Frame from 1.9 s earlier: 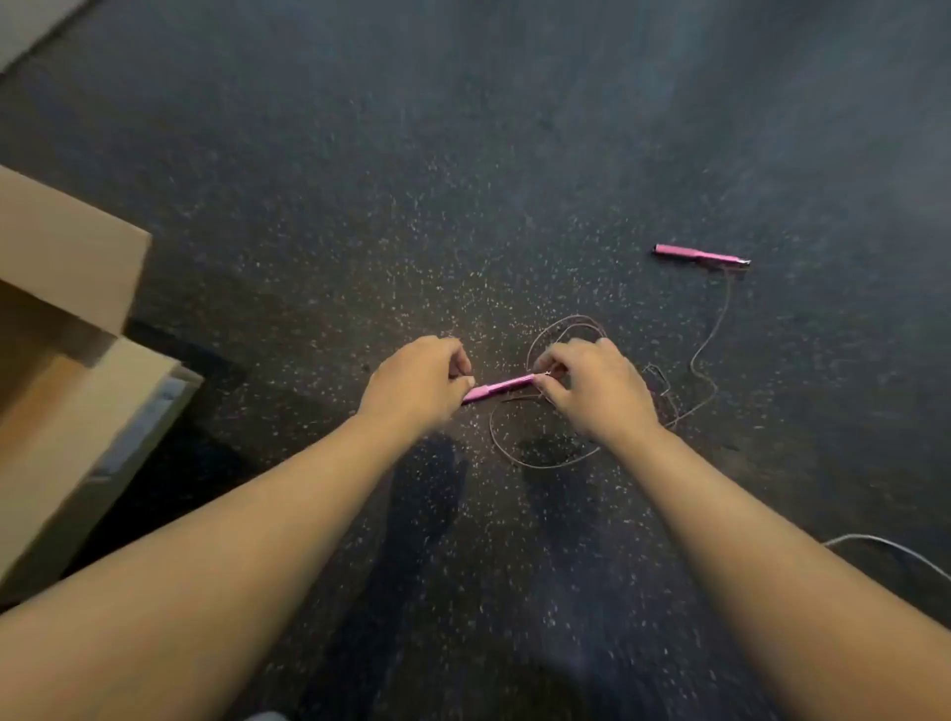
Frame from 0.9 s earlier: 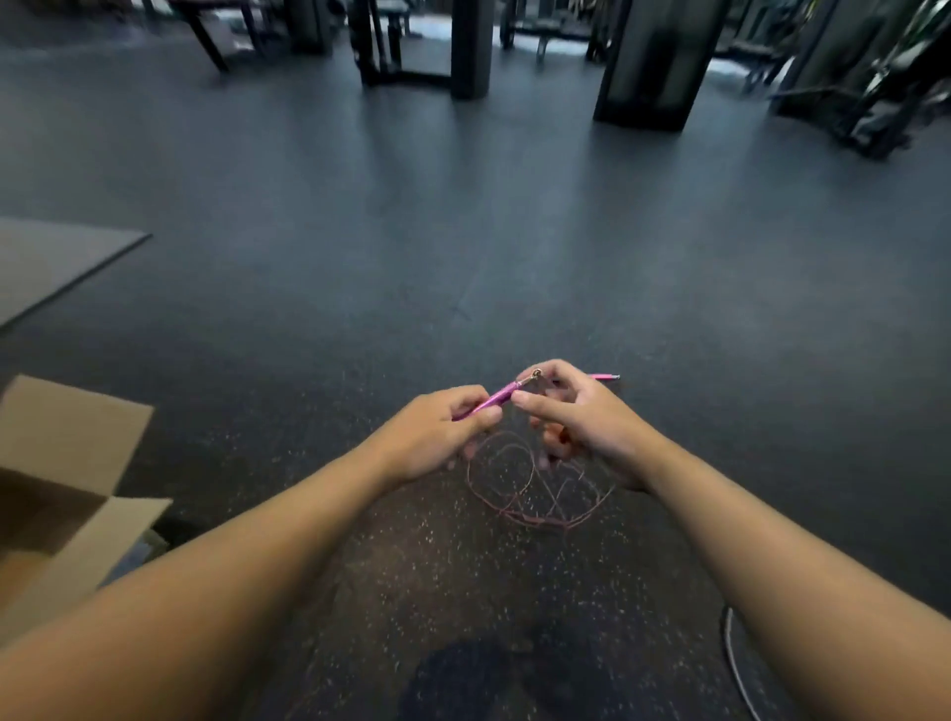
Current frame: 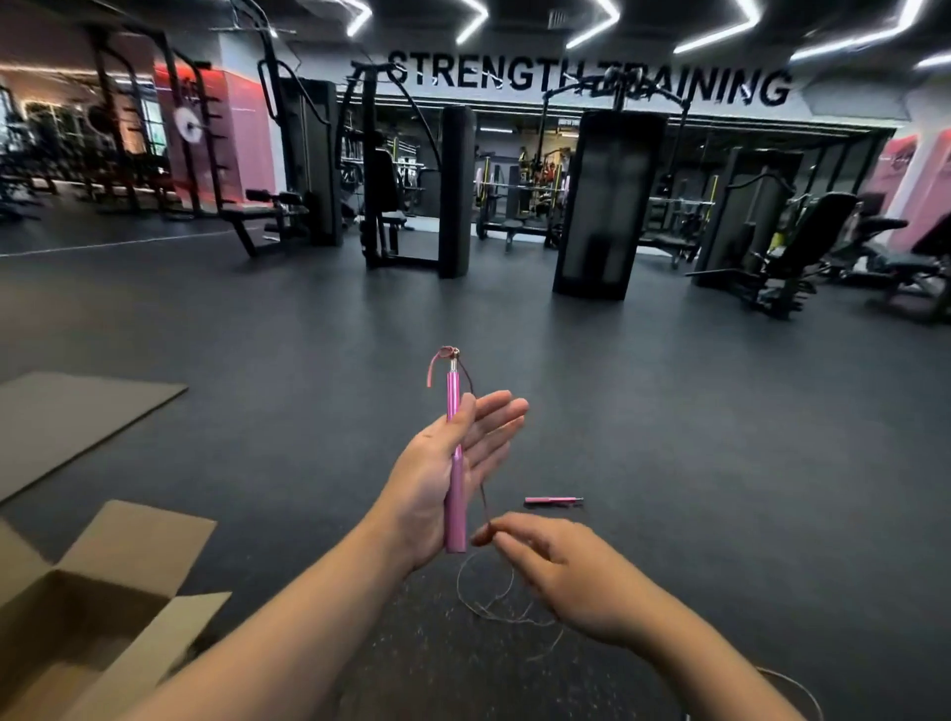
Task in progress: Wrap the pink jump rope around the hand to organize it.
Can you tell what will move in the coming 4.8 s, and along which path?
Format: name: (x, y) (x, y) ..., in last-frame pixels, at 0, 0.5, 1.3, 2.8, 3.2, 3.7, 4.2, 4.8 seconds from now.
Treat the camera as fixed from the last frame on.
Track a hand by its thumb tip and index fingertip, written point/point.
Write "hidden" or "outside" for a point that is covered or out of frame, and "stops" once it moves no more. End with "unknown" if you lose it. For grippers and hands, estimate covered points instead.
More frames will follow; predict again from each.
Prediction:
pink jump rope: (456, 453) (499, 458) (483, 462) (471, 459) (475, 453) (460, 445) (460, 445) (476, 447)
left hand: (472, 403)/(508, 409) (523, 438)/(531, 483) (521, 438)/(547, 461) (501, 445)/(504, 480) (513, 443)/(532, 467) (498, 421)/(521, 443) (494, 386)/(527, 394) (517, 434)/(510, 471)
right hand: (493, 533)/(470, 534) (526, 451)/(530, 463) (550, 436)/(545, 439) (500, 467)/(515, 474) (533, 424)/(555, 436) (545, 420)/(550, 427) (527, 434)/(514, 446) (519, 451)/(540, 460)

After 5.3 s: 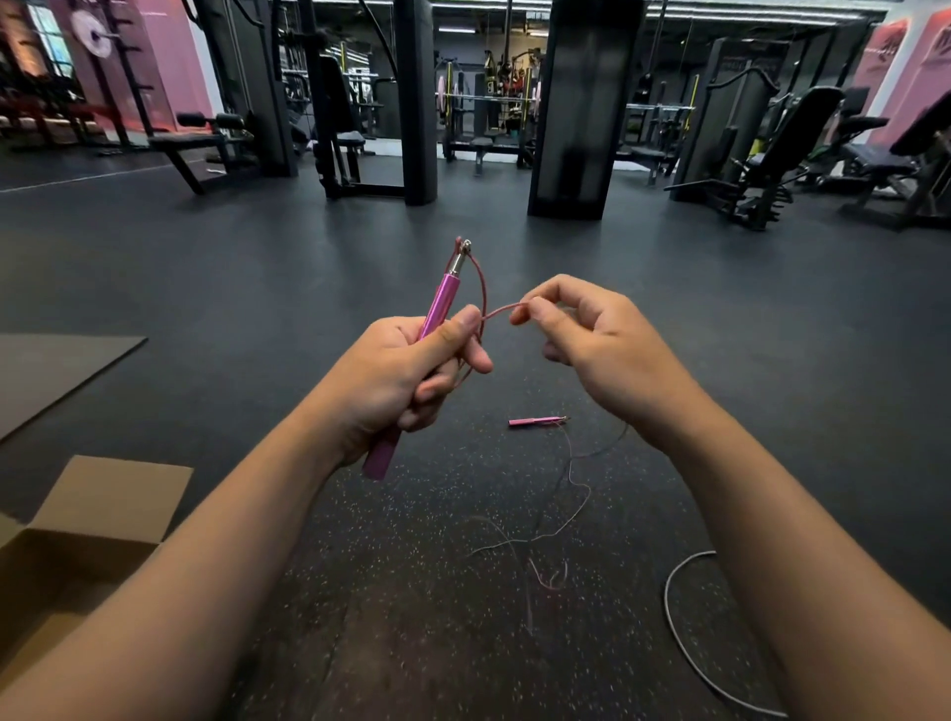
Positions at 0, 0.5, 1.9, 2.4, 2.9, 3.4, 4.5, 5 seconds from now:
pink jump rope: (426, 342) (429, 356) (432, 357) (455, 357) (371, 318) (423, 355) (379, 301) (446, 373)
left hand: (471, 311)/(486, 365) (480, 325)/(495, 369) (490, 356)/(488, 395) (507, 342)/(483, 398) (418, 289)/(438, 308) (484, 333)/(510, 360) (394, 231)/(435, 207) (507, 366)/(496, 416)
right hand: (528, 304)/(523, 329) (534, 296)/(537, 301) (498, 354)/(510, 349) (522, 316)/(535, 324) (458, 417)/(443, 435) (527, 330)/(511, 329) (476, 396)/(470, 430) (515, 380)/(512, 408)

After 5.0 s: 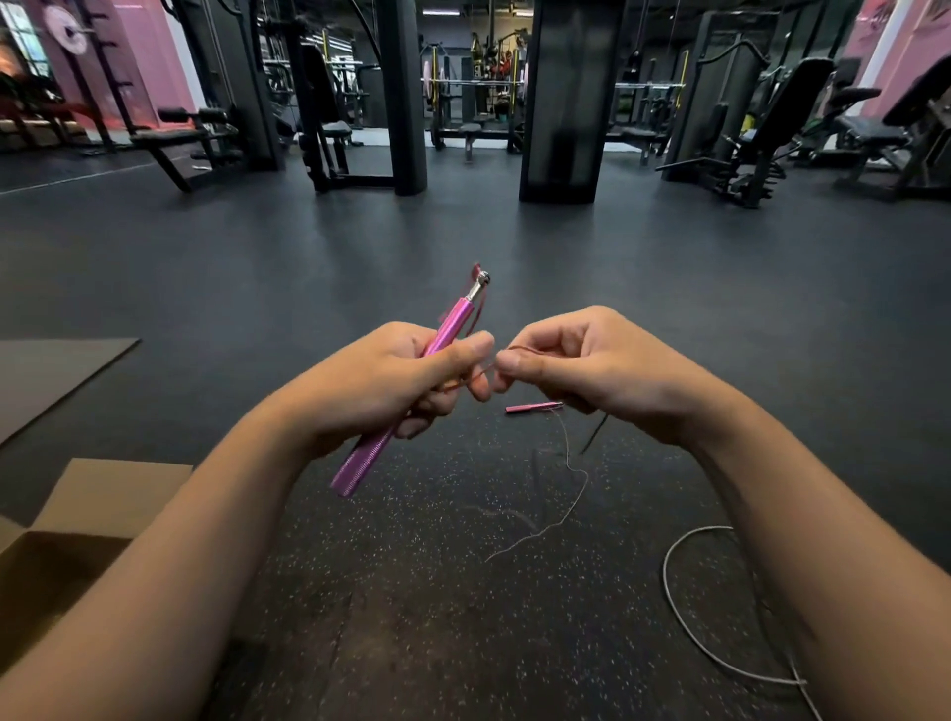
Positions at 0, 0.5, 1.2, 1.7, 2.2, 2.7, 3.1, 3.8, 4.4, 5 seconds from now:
pink jump rope: (432, 357) (427, 359) (412, 355) (416, 334) (352, 281) (447, 376) (418, 353) (433, 348) (384, 312) (427, 351)
left hand: (492, 347)/(484, 397) (485, 360)/(490, 401) (438, 323)/(445, 361) (425, 274)/(435, 300) (382, 243)/(402, 233) (503, 376)/(500, 406) (473, 321)/(485, 360) (494, 324)/(503, 367) (420, 297)/(432, 313) (490, 344)/(489, 389)
right hand: (501, 360)/(500, 389) (516, 324)/(525, 323) (521, 326)/(518, 331) (524, 324)/(521, 333) (448, 384)/(429, 419) (516, 308)/(526, 338) (519, 347)/(511, 345) (545, 310)/(539, 313) (461, 423)/(433, 411) (533, 310)/(536, 310)

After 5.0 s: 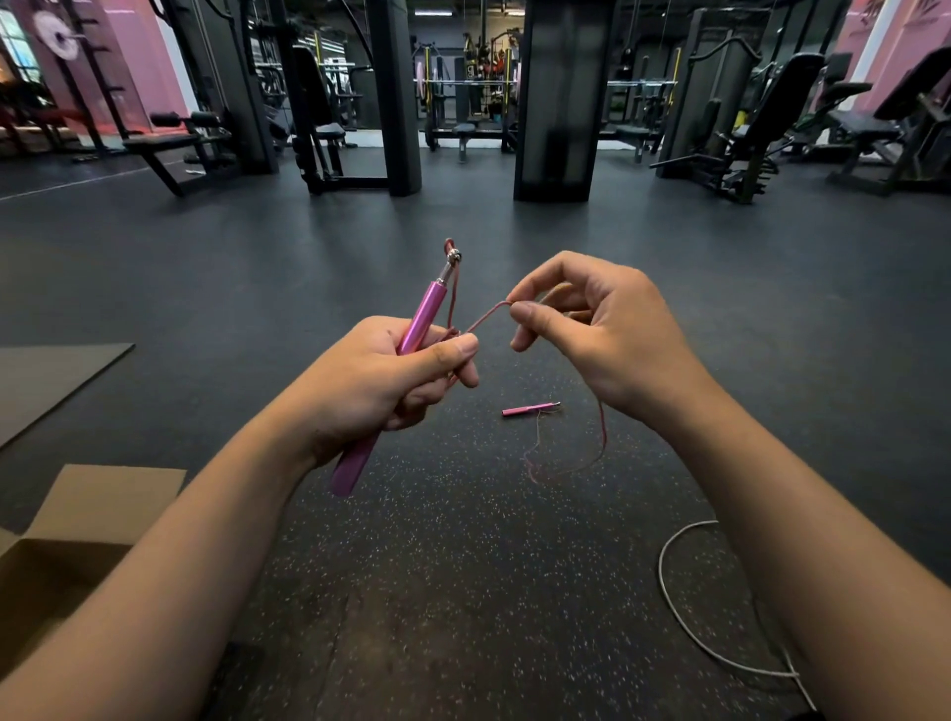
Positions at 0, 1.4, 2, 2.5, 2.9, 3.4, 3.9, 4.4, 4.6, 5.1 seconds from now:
pink jump rope: (410, 349) (417, 349) (417, 354) (429, 373) (350, 299) (418, 363) (414, 357) (390, 291) (340, 293) (421, 354)
left hand: (472, 342)/(472, 386) (478, 350)/(467, 389) (472, 357)/(469, 388) (503, 385)/(481, 423) (364, 222)/(409, 214) (478, 368)/(464, 400) (472, 357)/(469, 392) (399, 215)/(429, 230) (377, 232)/(414, 245) (473, 368)/(467, 389)
right hand: (515, 307)/(517, 307) (495, 341)/(518, 337) (498, 329)/(505, 327) (515, 299)/(518, 294) (446, 380)/(424, 394) (479, 356)/(492, 358) (489, 339)/(503, 356) (489, 339)/(487, 359) (446, 395)/(423, 407) (477, 343)/(485, 346)

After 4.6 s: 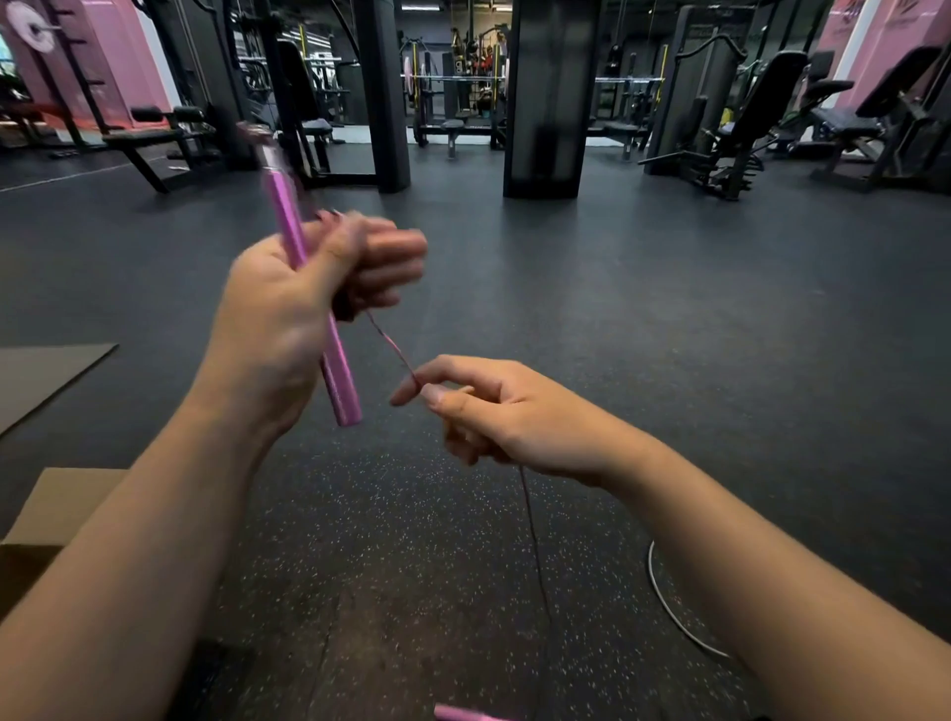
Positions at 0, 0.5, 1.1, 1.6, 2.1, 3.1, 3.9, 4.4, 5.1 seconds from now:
pink jump rope: (322, 290) (407, 351) (401, 352) (329, 294) (414, 355) (393, 343) (370, 332) (403, 352) (401, 328)
left hand: (359, 227)/(398, 241) (460, 365)/(454, 387) (465, 355)/(465, 392) (342, 197)/(389, 203) (476, 371)/(440, 394) (449, 319)/(465, 353) (417, 313)/(421, 350) (461, 351)/(459, 390) (414, 245)/(450, 257)
right hand: (433, 392)/(409, 405) (464, 340)/(472, 342) (475, 324)/(471, 316) (433, 376)/(422, 416) (461, 362)/(490, 365) (500, 315)/(487, 313) (454, 380)/(436, 385) (473, 337)/(467, 349) (443, 372)/(451, 404)

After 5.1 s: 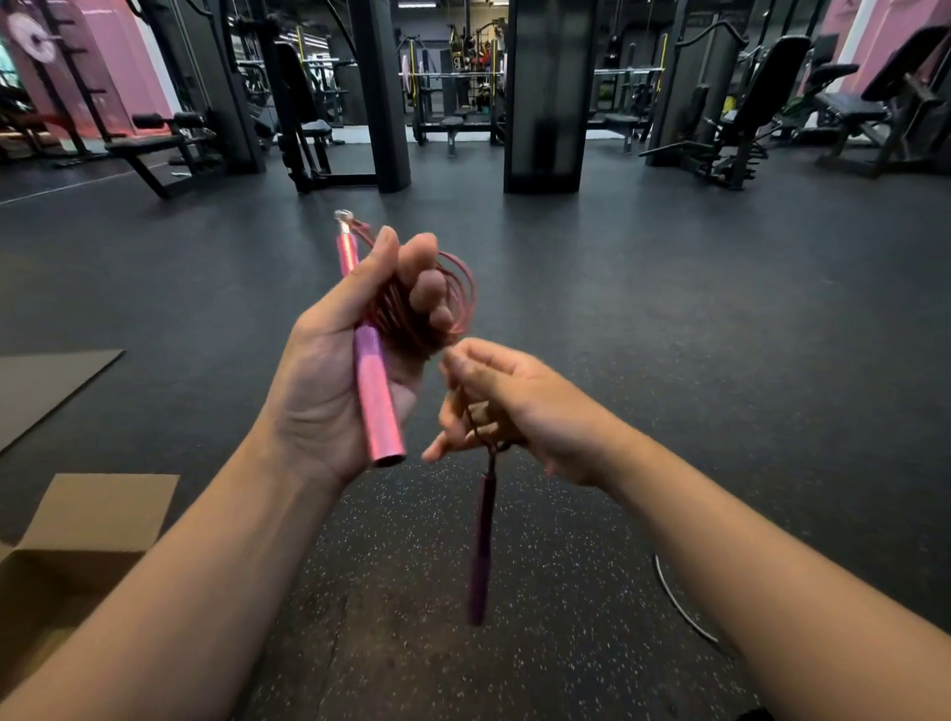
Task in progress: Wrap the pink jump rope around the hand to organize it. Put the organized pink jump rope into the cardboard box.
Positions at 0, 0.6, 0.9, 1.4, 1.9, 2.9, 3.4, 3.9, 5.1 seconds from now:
pink jump rope: (395, 327) (427, 383) (421, 393) (420, 383) (429, 381) (166, 451) outside outside (32, 707)
left hand: (405, 243)/(440, 254) (471, 334)/(460, 426) (433, 348)/(458, 412) (445, 377)/(440, 393) (440, 346)/(443, 336) (147, 434)/(160, 408) outside outside outside
right hand: (439, 370)/(448, 402) (457, 362)/(449, 394) (459, 398)/(442, 354) (444, 404)/(423, 403) (454, 374)/(442, 375) (194, 427)/(192, 422) outside outside (16, 688)/(20, 673)

